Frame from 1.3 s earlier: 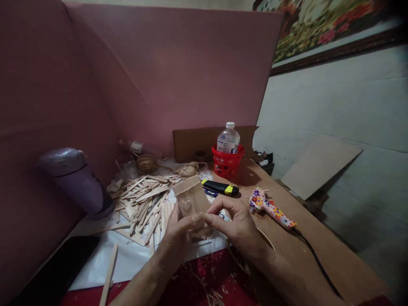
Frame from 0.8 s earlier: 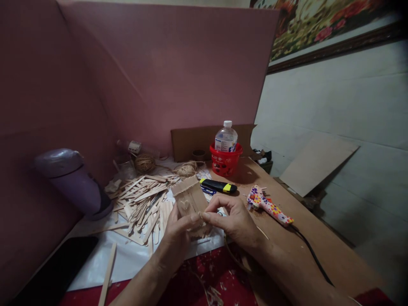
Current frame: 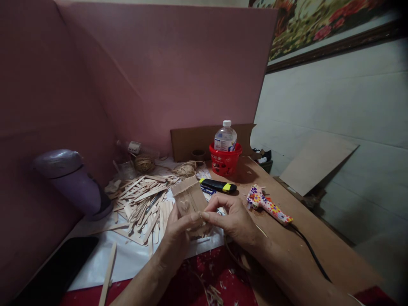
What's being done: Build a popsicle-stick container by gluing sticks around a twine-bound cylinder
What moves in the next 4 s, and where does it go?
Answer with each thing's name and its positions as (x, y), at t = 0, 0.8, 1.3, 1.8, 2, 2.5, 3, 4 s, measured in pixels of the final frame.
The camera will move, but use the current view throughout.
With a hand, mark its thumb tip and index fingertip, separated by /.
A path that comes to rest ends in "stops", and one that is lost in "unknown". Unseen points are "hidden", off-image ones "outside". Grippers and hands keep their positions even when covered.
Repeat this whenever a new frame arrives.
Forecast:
popsicle-stick container: (192, 206) (192, 207) (192, 206) (194, 206) (195, 207) (191, 204) (203, 210) (224, 179)
left hand: (202, 210)/(198, 194) (202, 210)/(198, 198) (194, 205)/(198, 204) (197, 208)/(198, 197) (195, 208)/(201, 197) (185, 205)/(201, 200) (202, 215)/(206, 194) (229, 239)/(230, 224)
right hand: (200, 212)/(207, 218) (201, 212)/(208, 216) (205, 207)/(207, 210) (210, 196)/(208, 198) (210, 195)/(207, 197) (212, 194)/(196, 200) (213, 198)/(194, 196) (236, 173)/(228, 166)

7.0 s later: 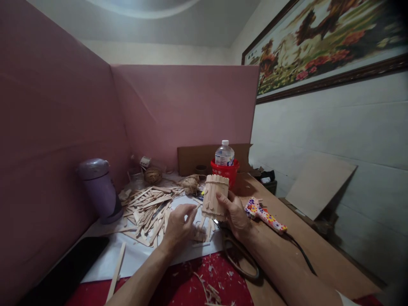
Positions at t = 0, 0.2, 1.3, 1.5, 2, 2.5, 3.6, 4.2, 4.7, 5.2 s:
popsicle-stick container: (215, 197) (216, 197) (216, 196) (215, 196) (215, 195) (213, 198) (197, 196) (187, 194) (189, 195) (193, 196)
left hand: (197, 209)/(199, 209) (196, 211)/(200, 212) (195, 209)/(199, 213) (195, 209)/(199, 214) (197, 208)/(198, 216) (194, 207)/(198, 211) (203, 213)/(189, 190) (194, 206)/(178, 189) (196, 206)/(181, 191) unknown
right hand: (217, 192)/(215, 185) (217, 192)/(215, 184) (218, 190)/(215, 185) (218, 191)/(214, 185) (218, 192)/(214, 185) (215, 192)/(211, 189) (199, 210)/(198, 191) (202, 183)/(198, 189) unknown

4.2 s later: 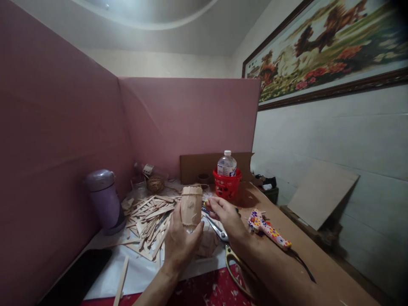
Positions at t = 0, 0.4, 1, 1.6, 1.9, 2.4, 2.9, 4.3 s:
popsicle-stick container: (191, 207) (193, 207) (197, 209) (203, 210) (202, 215) (195, 208) (196, 211) (195, 212)

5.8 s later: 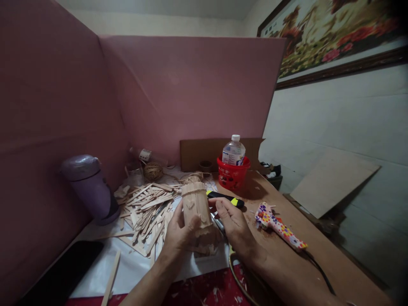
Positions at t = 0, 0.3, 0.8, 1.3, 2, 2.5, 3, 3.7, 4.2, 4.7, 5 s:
popsicle-stick container: (196, 210) (196, 210) (185, 202) (191, 205) (199, 208) (191, 201) stops
wooden popsicle stick: hidden hidden hidden hidden hidden hidden hidden (200, 249) (209, 242) (205, 245) (199, 240)
left hand: (201, 213)/(196, 197) (201, 211)/(195, 198) (192, 204)/(183, 194) unknown
right hand: (216, 202)/(206, 204) (216, 201)/(206, 206) (221, 195)/(214, 204) (220, 196)/(210, 207) (218, 198)/(207, 204) (224, 195)/(212, 198) (229, 190)/(219, 197) (218, 198)/(213, 210) (211, 205)/(217, 216) (211, 210)/(214, 220) (209, 211)/(212, 222)

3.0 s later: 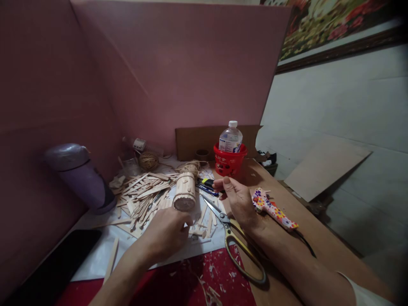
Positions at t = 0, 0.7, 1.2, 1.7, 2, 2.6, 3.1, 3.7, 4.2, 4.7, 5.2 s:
wooden popsicle stick: hidden (196, 233) (204, 227) (199, 229) (193, 225) (196, 220) (192, 222) (195, 213) (200, 219) (201, 216) (205, 218)
left hand: (182, 226)/(187, 234) (203, 210)/(199, 220) (209, 215)/(208, 225) (209, 213)/(209, 223) (205, 211)/(198, 220) (205, 215)/(199, 225) (205, 211)/(193, 220) (203, 213)/(191, 221) (208, 221)/(196, 226) (208, 219)/(197, 226) (210, 223)/(204, 233)
right hand: (224, 176)/(214, 184) (213, 185)/(208, 196) (205, 191)/(212, 202) (206, 196)/(208, 206) (204, 197)/(207, 208) (206, 207)/(208, 218) (206, 207)/(206, 216) (209, 209)/(200, 204) (211, 217)/(209, 220) (212, 210)/(207, 213) (213, 217)/(212, 216)

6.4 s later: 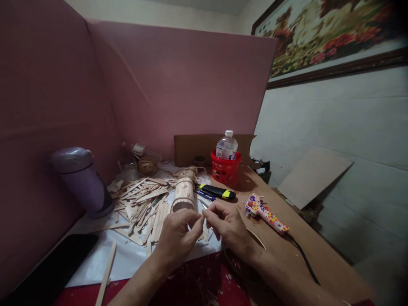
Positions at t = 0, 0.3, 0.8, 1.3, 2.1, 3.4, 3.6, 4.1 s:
wooden popsicle stick: (203, 221) (200, 235) (200, 245) (205, 247) (203, 218) (204, 220) (203, 222) (202, 217)
left hand: (203, 218)/(204, 229) (202, 220)/(202, 237) (208, 217)/(207, 232) (210, 222)/(205, 235) (201, 209)/(200, 207) (195, 218)/(198, 229) (195, 221)/(195, 233) (200, 211)/(201, 223)
right hand: (203, 210)/(208, 223) (202, 212)/(206, 226) (204, 209)/(209, 221) (204, 215)/(210, 229) (201, 218)/(202, 232) (208, 225)/(206, 236) (206, 229)/(204, 240) (202, 218)/(206, 231)

